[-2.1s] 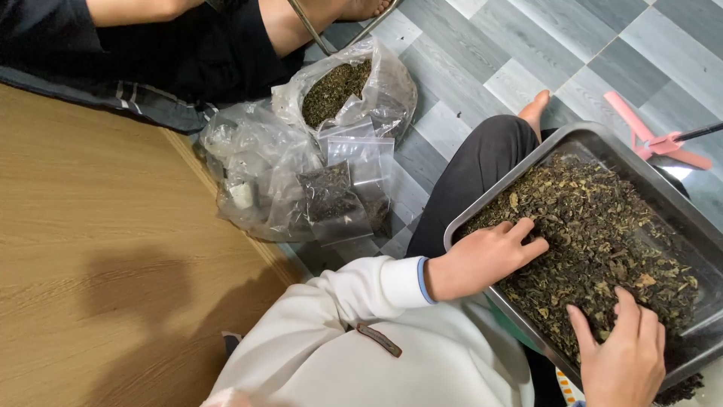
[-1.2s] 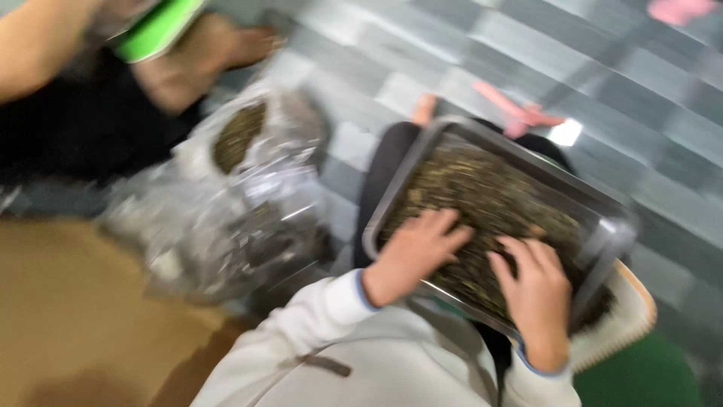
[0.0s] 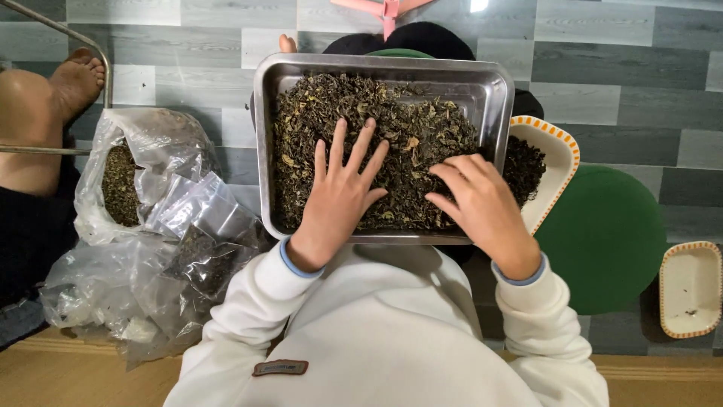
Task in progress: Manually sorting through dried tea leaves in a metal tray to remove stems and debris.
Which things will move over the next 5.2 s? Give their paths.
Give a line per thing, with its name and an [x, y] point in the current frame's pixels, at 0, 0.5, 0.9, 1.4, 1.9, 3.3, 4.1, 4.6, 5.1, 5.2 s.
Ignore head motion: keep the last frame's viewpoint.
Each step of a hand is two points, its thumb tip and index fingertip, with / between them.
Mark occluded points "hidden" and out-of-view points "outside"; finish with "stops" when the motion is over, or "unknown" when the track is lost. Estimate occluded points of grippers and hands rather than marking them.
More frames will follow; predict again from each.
left hand: [386, 193]/[387, 145] [386, 203]/[392, 159] [377, 189]/[377, 163] [402, 169]/[402, 160] [383, 174]/[387, 172] [387, 199]/[390, 196] [270, 166]/[269, 147] [269, 159]/[270, 150] [259, 152]/[265, 149] [256, 151]/[262, 149]
right hand: [428, 193]/[430, 169] [395, 115]/[394, 102] [390, 113]/[386, 105] [409, 162]/[404, 155] [441, 194]/[444, 189] [397, 192]/[397, 194] [521, 179]/[504, 154] [515, 171]/[491, 149] [521, 168]/[491, 146] [522, 168]/[492, 148]

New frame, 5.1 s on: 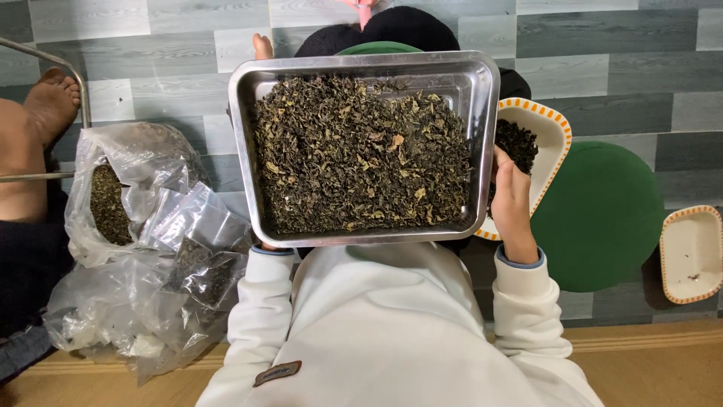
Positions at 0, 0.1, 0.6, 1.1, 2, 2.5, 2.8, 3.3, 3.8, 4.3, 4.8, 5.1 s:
left hand: [245, 165]/[251, 161] [242, 165]/[248, 161] [208, 170]/[217, 166] [346, 200]/[339, 188] [384, 203]/[380, 175] [350, 176]/[368, 168] [422, 188]/[442, 170] [399, 146]/[402, 153] [389, 160]/[389, 165] [349, 219]/[328, 209] [351, 223]/[326, 223] [357, 223]/[332, 224]
right hand: [513, 162]/[481, 140] [513, 161]/[482, 141] [431, 144]/[435, 138] [419, 136]/[424, 131] [437, 165]/[437, 169] [531, 198]/[527, 196] [509, 187]/[510, 182] [450, 190]/[457, 182] [435, 173]/[435, 169] [444, 170]/[441, 171] [443, 177]/[449, 173] [441, 174]/[448, 175]

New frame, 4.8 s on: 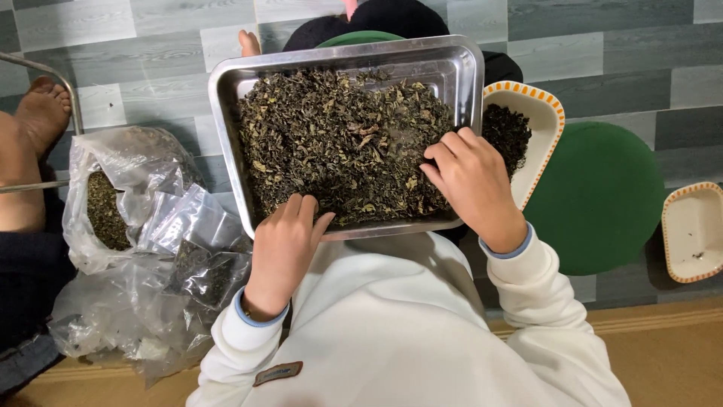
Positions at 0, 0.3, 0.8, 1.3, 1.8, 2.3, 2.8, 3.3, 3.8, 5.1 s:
left hand: [334, 215]/[309, 216] [340, 214]/[314, 216] [375, 208]/[368, 194] [381, 205]/[380, 191] [345, 188]/[346, 183] [330, 193]/[325, 185] [336, 201]/[340, 193] [268, 127]/[247, 120] [259, 118]/[253, 119] [275, 163]/[282, 152]
right hand: [425, 163]/[430, 158] [423, 160]/[430, 160] [422, 184]/[429, 185] [396, 198]/[392, 194] [383, 180]/[382, 185] [350, 191]/[350, 185] [402, 191]/[402, 192] [497, 168]/[502, 180] [471, 169]/[476, 177] [401, 166]/[406, 161]

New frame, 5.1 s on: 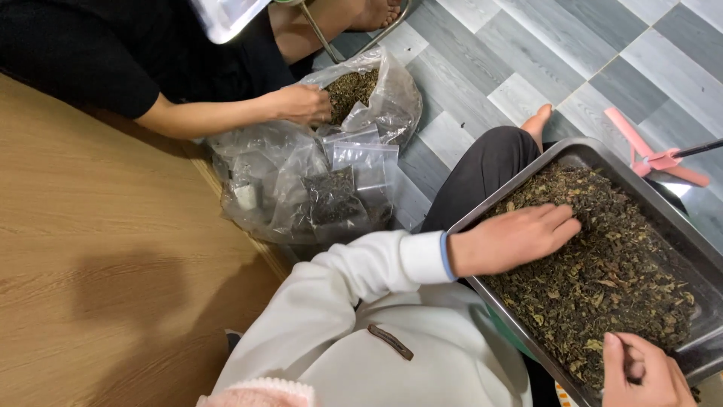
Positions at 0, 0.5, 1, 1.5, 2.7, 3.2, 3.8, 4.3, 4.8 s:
left hand: [534, 228]/[563, 234] [547, 283]/[553, 285] [563, 296]/[560, 303] [561, 306]/[559, 312] [510, 286]/[538, 261] [514, 273]/[538, 267] [533, 271]/[537, 276] [528, 274]/[535, 276] [524, 275]/[539, 278]
right hand: [614, 333]/[621, 334] [577, 299]/[579, 295] [581, 308]/[580, 303] [569, 311]/[571, 305] unknown

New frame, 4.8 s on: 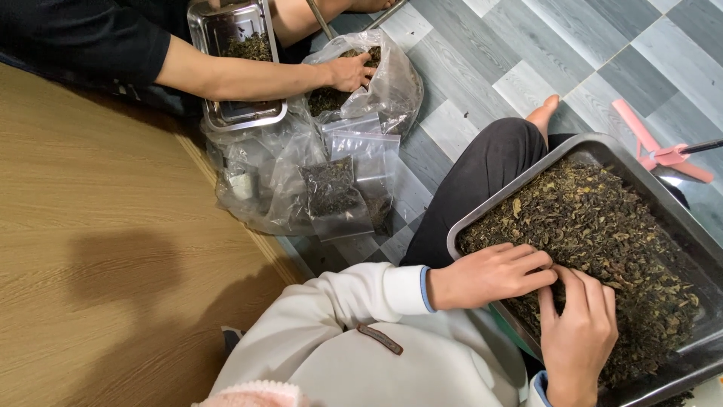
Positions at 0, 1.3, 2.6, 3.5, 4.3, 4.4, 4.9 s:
left hand: [531, 273]/[546, 276] [543, 276]/[556, 279] [538, 255]/[542, 254] [518, 264]/[515, 259] [524, 273]/[510, 258] stops
right hand: [546, 280]/[558, 270] [566, 284]/[573, 278] [601, 297]/[604, 283] [538, 237]/[547, 225] [548, 252]/[554, 245] [554, 257]/[558, 249] [567, 277]/[572, 270]

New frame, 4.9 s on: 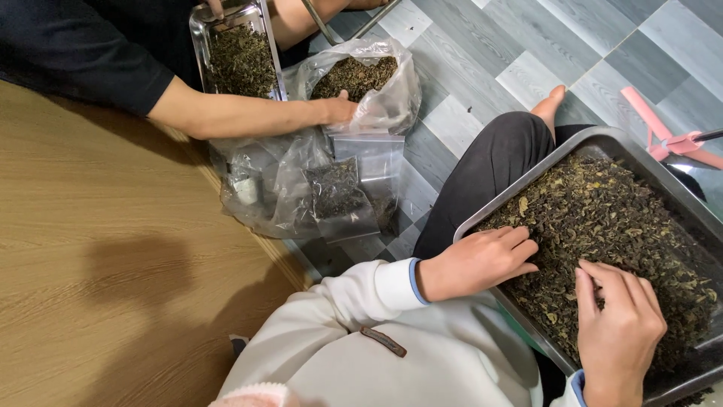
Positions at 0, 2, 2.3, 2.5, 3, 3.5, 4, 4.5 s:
left hand: [536, 270]/[523, 256] [531, 263]/[527, 259] [536, 265]/[527, 265] [535, 265]/[519, 269] [536, 216]/[537, 211] [527, 212]/[526, 211] [530, 236]/[534, 231] [546, 275]/[550, 268]

